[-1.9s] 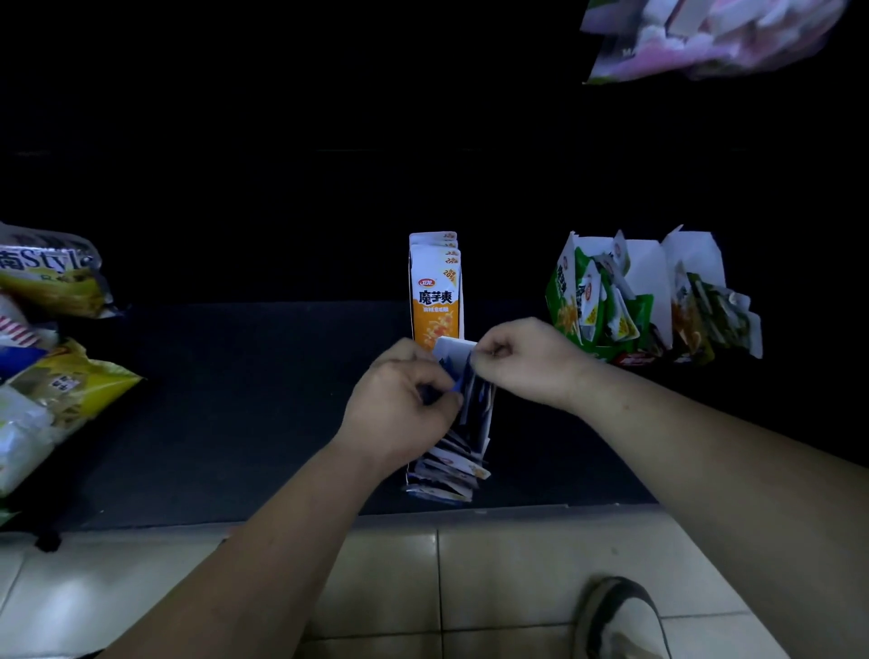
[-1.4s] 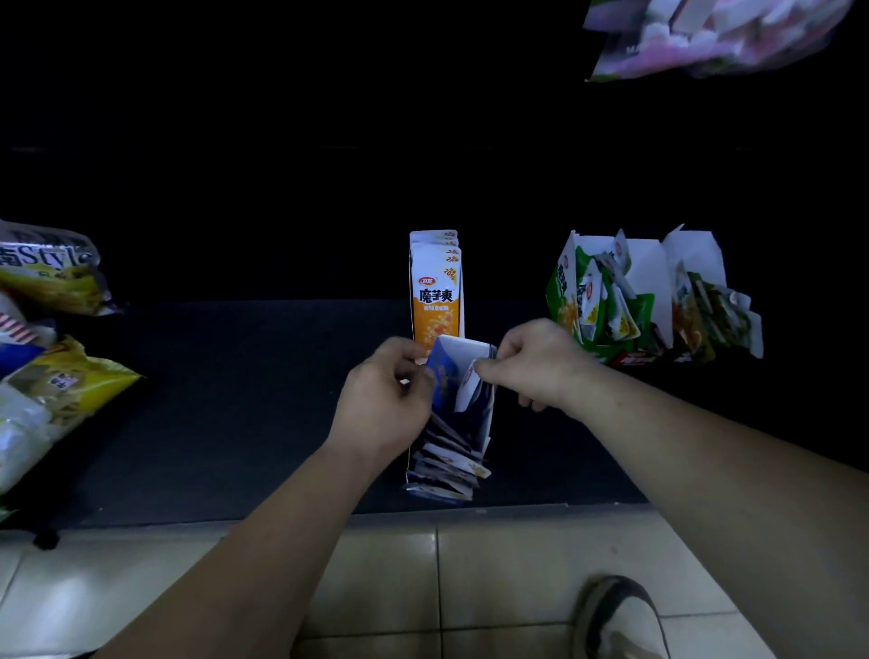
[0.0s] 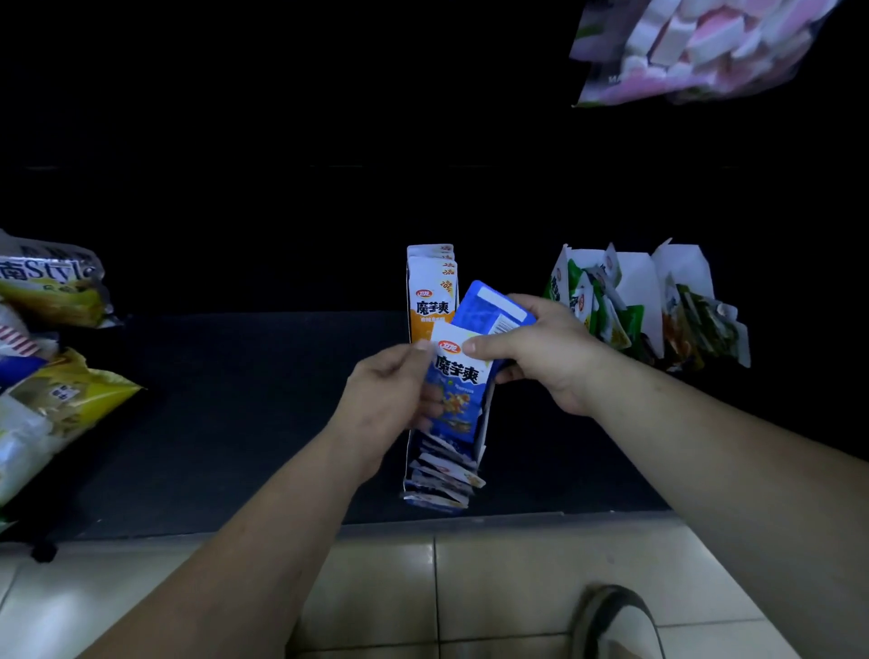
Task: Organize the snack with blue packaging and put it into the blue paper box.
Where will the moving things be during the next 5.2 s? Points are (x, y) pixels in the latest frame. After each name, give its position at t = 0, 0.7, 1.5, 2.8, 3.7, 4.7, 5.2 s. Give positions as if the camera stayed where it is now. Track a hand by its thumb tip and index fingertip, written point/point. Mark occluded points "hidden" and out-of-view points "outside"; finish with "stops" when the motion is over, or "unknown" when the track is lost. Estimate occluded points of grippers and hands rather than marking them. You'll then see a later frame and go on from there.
blue snack packet: (456, 380) hidden hidden hidden (446, 407) (450, 419) (472, 401)
blue snack packet: (486, 326) (460, 356) (480, 335) (476, 360) hidden hidden (437, 397)
left hand: (429, 347)/(440, 359) (434, 379)/(431, 375) (386, 336)/(400, 337) (436, 422)/(430, 424) (400, 405)/(413, 408) (418, 403)/(427, 400) (407, 369)/(414, 371)
right hand: (462, 349)/(471, 322) (473, 322)/(475, 318) (486, 334)/(485, 310) (488, 355)/(495, 350) (470, 400)/(458, 402) (459, 422)/(466, 425) (477, 386)/(487, 389)

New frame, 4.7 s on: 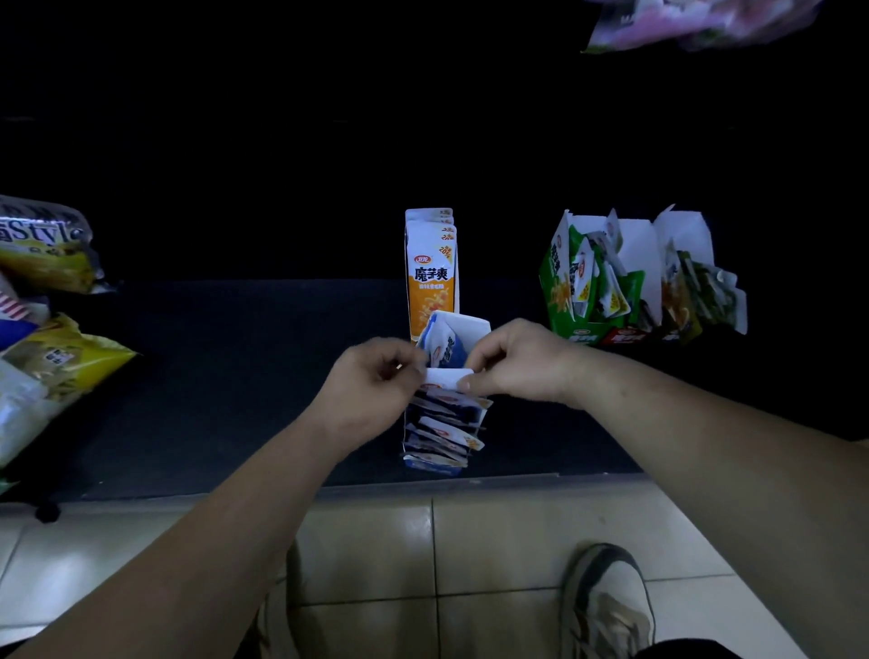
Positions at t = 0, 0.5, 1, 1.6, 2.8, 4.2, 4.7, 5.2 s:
blue snack packet: (449, 380) (471, 364) (464, 349) (455, 358) (447, 368) hidden hidden hidden
blue snack packet: hidden (437, 359) (422, 343) (370, 322) hidden hidden hidden hidden
blue snack packet: hidden hidden hidden hidden hidden (430, 350) (441, 347) (455, 343)
left hand: (418, 366)/(427, 362) (407, 332)/(414, 333) (394, 289)/(376, 323) (351, 289)/(358, 289) (393, 384)/(405, 375) (406, 402)/(413, 395) (429, 361)/(423, 375) (438, 355)/(448, 362)
right hand: (459, 384)/(466, 387) (477, 349)/(487, 351) (489, 321)/(496, 327) (483, 327)/(492, 333) (468, 354)/(468, 362) (451, 356)/(425, 335) (461, 342)/(456, 335) (472, 345)/(471, 344)

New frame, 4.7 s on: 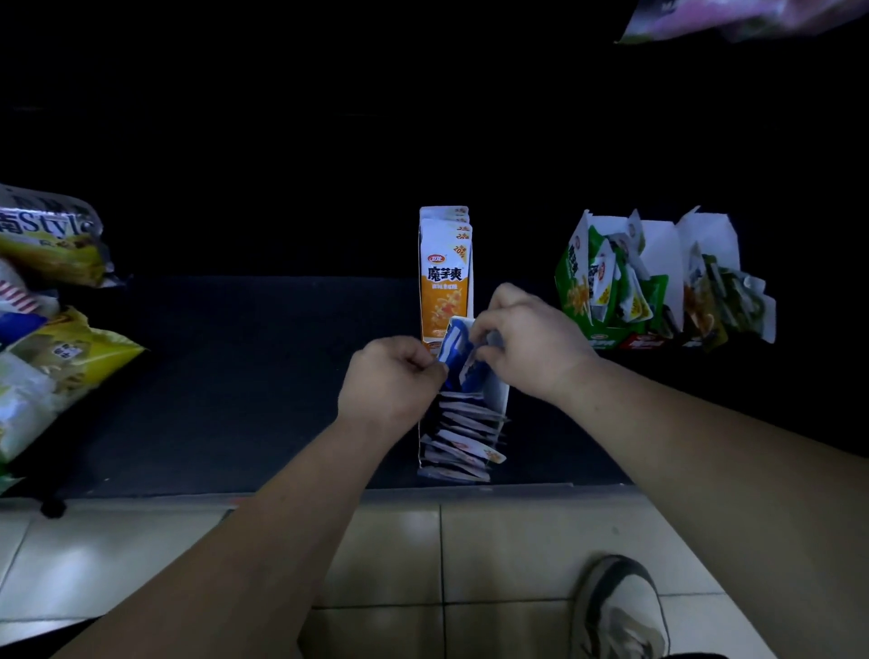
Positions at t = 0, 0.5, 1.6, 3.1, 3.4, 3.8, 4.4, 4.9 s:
blue snack packet: (455, 351) (470, 347) (450, 309) (415, 271) (437, 278) (452, 314) (441, 299) (545, 263)
blue snack packet: hidden hidden (467, 321) (480, 335) (537, 310) (530, 314) (512, 276) (598, 159)
left hand: (443, 364)/(436, 379) (452, 358)/(462, 366) (439, 302)/(440, 309) (441, 291)/(425, 271) (409, 274)/(420, 264) (451, 335)/(430, 293) (430, 287)/(400, 257) (551, 204)/(615, 101)
right hand: (475, 345)/(471, 339) (488, 349)/(487, 348) (455, 321)/(461, 280) (484, 330)/(482, 296) (537, 301)/(542, 279) (531, 299)/(536, 263) (509, 262)/(506, 229) (548, 221)/(542, 193)

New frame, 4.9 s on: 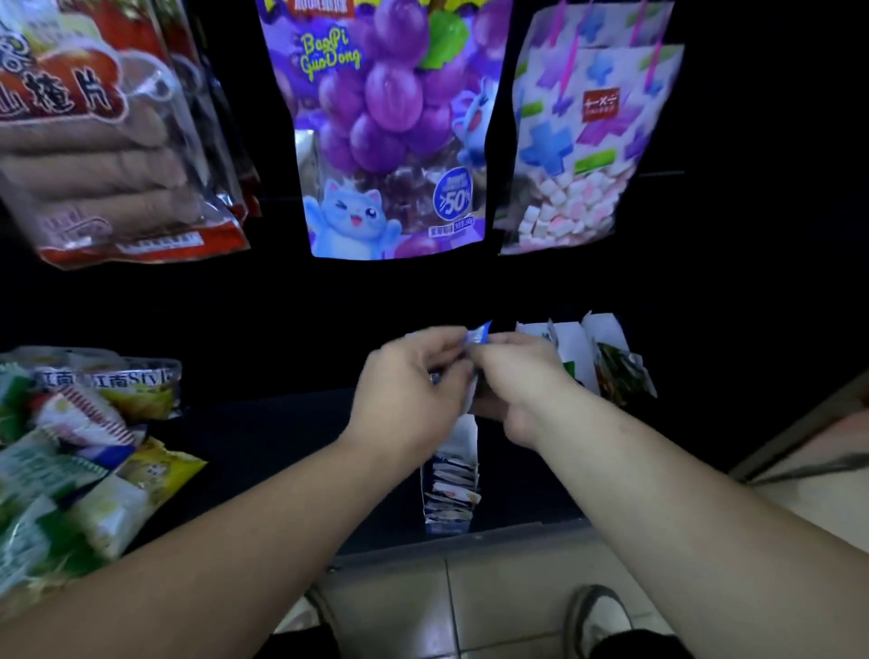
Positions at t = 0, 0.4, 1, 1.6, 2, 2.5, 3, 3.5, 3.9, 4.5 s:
blue snack packet: (466, 380) (469, 379) (465, 379) (470, 375) (455, 394) (469, 402) (447, 376) (451, 433) (453, 433) hidden
blue snack packet: (478, 340) (458, 354) (430, 374) (493, 329) (479, 429) hidden hidden hidden hidden hidden
left hand: (461, 361)/(475, 328) (464, 430)/(482, 358) (450, 351)/(448, 342) (450, 381)/(470, 356) (447, 379)/(442, 355) (462, 398)/(457, 374) (403, 407)/(415, 383) (416, 449)/(430, 438) (440, 505)/(432, 424) (447, 464)/(433, 428)
right hand: (467, 360)/(462, 350) (495, 355)/(462, 359) (459, 375)/(468, 368) (474, 362)/(473, 343) (479, 364)/(462, 360) (479, 369)/(477, 337) (456, 355)/(454, 338) (462, 419)/(455, 409) (470, 449)/(478, 419) (458, 459)/(485, 416)

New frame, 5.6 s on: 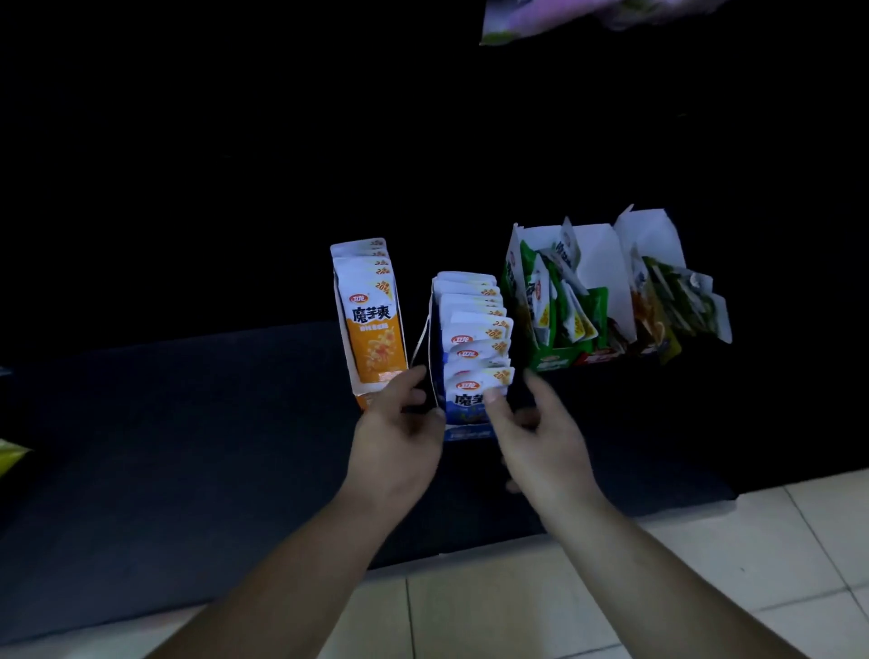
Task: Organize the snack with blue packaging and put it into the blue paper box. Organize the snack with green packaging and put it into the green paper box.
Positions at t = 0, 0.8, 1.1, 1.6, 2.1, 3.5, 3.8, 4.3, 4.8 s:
blue paper snack box: (471, 364) (426, 324) (439, 319) stops
green paper snack box: (553, 306) (553, 306) (555, 303) (559, 299) (503, 411) (506, 408) (508, 407) stops
green snack packet: hidden hidden hidden hidden hidden hidden (523, 388) (533, 399) (519, 437)
left hand: (433, 410)/(422, 367) (426, 389)/(418, 350) (498, 383)/(507, 360) (576, 358)/(570, 343) (494, 499)/(471, 473) (486, 402)/(473, 397) (521, 431)/(500, 428) (519, 454)/(518, 471) (472, 433)/(453, 437)
right hand: (487, 386)/(519, 358) (507, 365)/(513, 347) (559, 373)/(558, 354) (603, 378)/(608, 344) (505, 445)/(528, 384) (520, 358)/(529, 371) (529, 393)/(533, 382) (543, 420)/(535, 385) (540, 409)/(524, 411)

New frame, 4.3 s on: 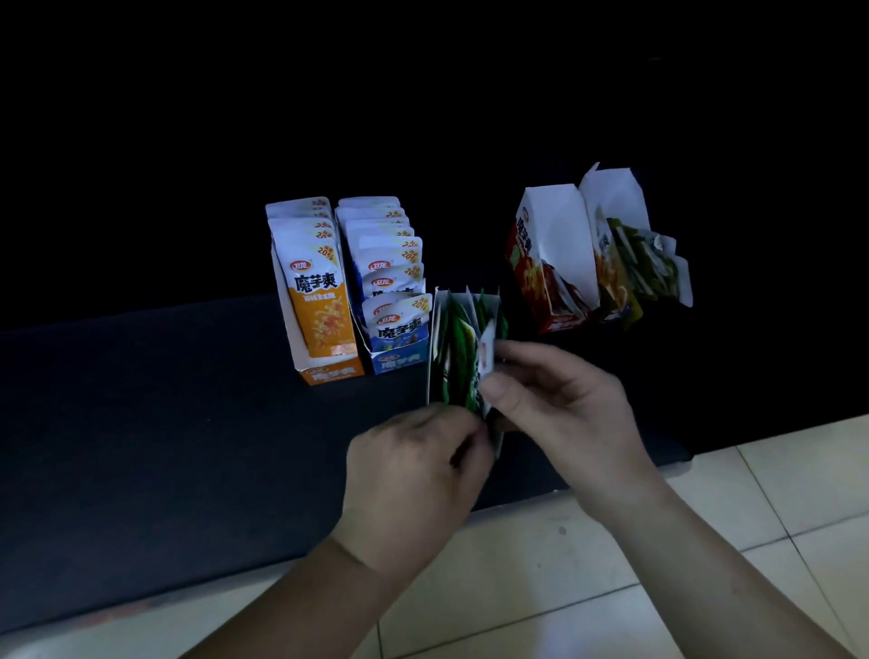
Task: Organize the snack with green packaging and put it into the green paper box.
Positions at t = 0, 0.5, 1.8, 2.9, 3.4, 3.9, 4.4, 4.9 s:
green snack packet: (482, 370) (471, 411) (466, 466) stops
green snack packet: hidden hidden (483, 392) (481, 394) (465, 411) (449, 429) (449, 429) (455, 394)
green snack packet: hidden hidden hidden (490, 329) (459, 345) (436, 344) (484, 374) (510, 379)
left hand: (474, 428)/(473, 446) (427, 408)/(404, 412) (426, 416)/(438, 395) (434, 384)/(439, 361) (470, 407)/(471, 372) (407, 334)/(422, 319) (407, 419)/(435, 388) (431, 350)/(427, 358)
right hand: (495, 392)/(490, 354) (497, 380)/(479, 382) (500, 367)/(488, 352) (517, 341)/(512, 342) (488, 351)/(481, 345) (482, 438)/(452, 352) (508, 362)/(493, 359) (503, 380)/(480, 379)

